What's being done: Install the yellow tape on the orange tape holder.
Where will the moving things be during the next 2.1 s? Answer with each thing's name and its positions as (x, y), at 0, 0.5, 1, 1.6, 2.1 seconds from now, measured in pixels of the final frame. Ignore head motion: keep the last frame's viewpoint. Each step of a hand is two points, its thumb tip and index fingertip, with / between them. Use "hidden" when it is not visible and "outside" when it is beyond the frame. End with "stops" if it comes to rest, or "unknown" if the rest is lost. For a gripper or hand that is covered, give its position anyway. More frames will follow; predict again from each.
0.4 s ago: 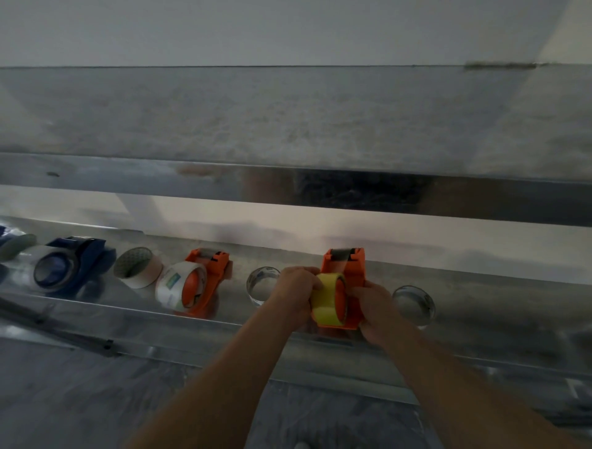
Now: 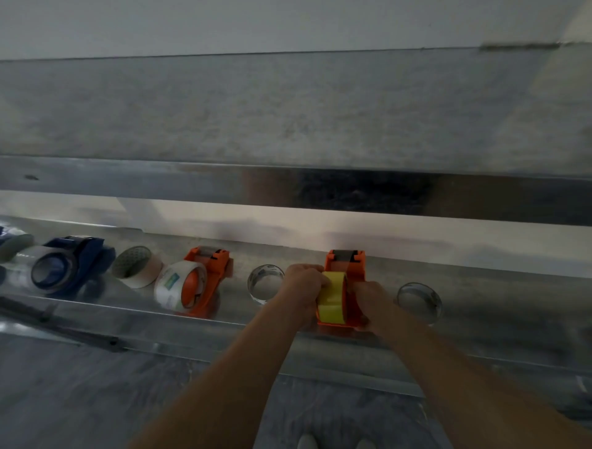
left hand: (326, 288)/(330, 273) (344, 288)/(346, 276) (342, 288)/(341, 278) (338, 281)/(333, 278) (330, 277)/(322, 268)
right hand: (350, 286)/(348, 291) (357, 285)/(373, 292) (356, 290)/(366, 299) (356, 297)/(366, 300) (362, 293)/(375, 293)

